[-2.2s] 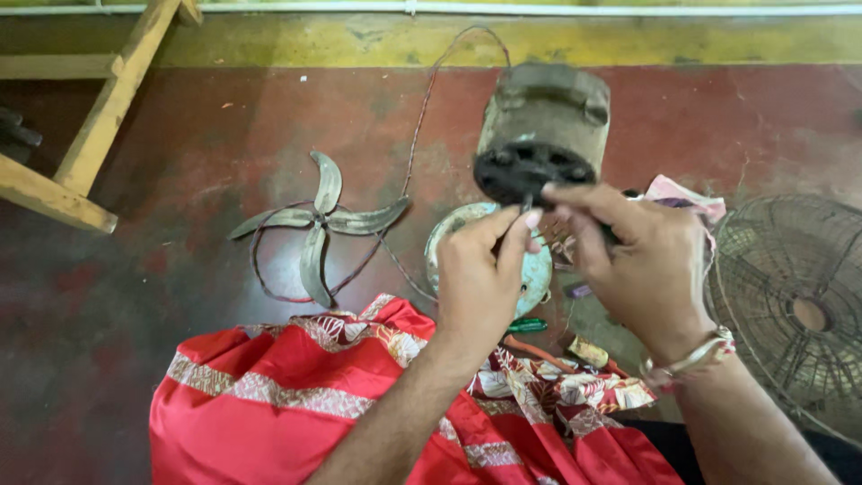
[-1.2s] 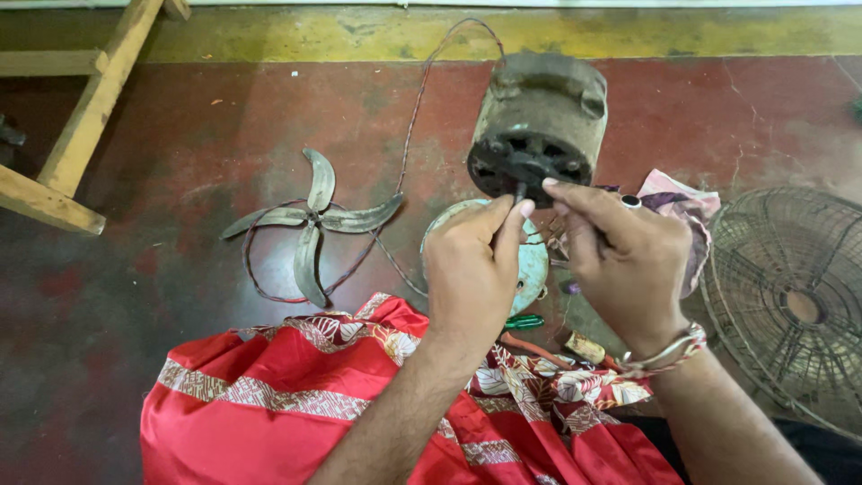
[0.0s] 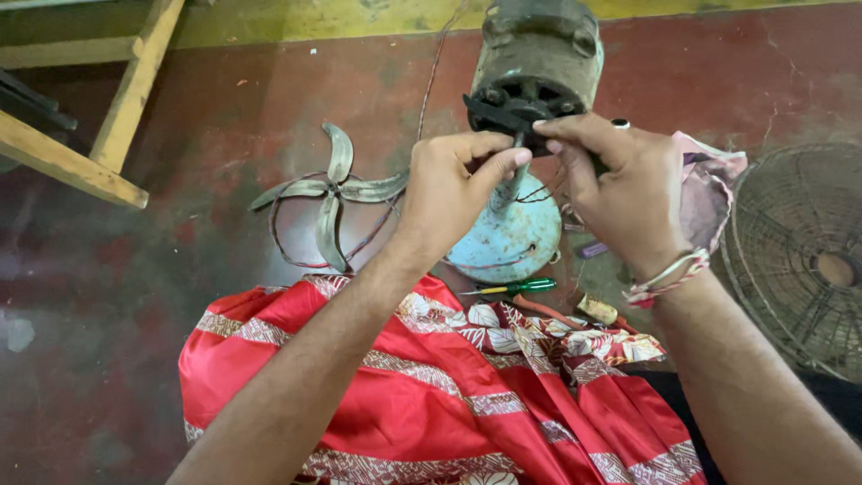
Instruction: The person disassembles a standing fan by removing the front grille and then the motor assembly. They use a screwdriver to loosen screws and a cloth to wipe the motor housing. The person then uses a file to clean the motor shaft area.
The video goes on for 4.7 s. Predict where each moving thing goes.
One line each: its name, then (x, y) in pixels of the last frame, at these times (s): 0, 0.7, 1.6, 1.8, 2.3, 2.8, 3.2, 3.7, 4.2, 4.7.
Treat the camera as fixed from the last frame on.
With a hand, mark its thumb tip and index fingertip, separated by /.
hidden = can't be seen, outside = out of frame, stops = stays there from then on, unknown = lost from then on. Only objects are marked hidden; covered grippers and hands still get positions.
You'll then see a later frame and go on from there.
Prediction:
flat metal file with green handle: (533, 131) (521, 116) (523, 120) (520, 138) (530, 102) (533, 113) (534, 124) (540, 118) (530, 132) (531, 129)
left hand: (523, 152)/(518, 146) (513, 148)/(509, 141) (510, 149)/(508, 141) (514, 150)/(510, 142) (514, 132)/(519, 156) (513, 135)/(502, 141) (513, 137)/(503, 145) (511, 138)/(509, 141) (510, 138)/(506, 140) (504, 133)/(508, 140)
right hand: (554, 144)/(542, 127) (553, 144)/(540, 132) (549, 137)/(533, 118) (536, 150)/(526, 134) (563, 131)/(542, 110) (547, 128)/(541, 123) (553, 135)/(546, 127) (554, 140)/(545, 130) (542, 140)/(543, 131) (547, 147)/(547, 137)

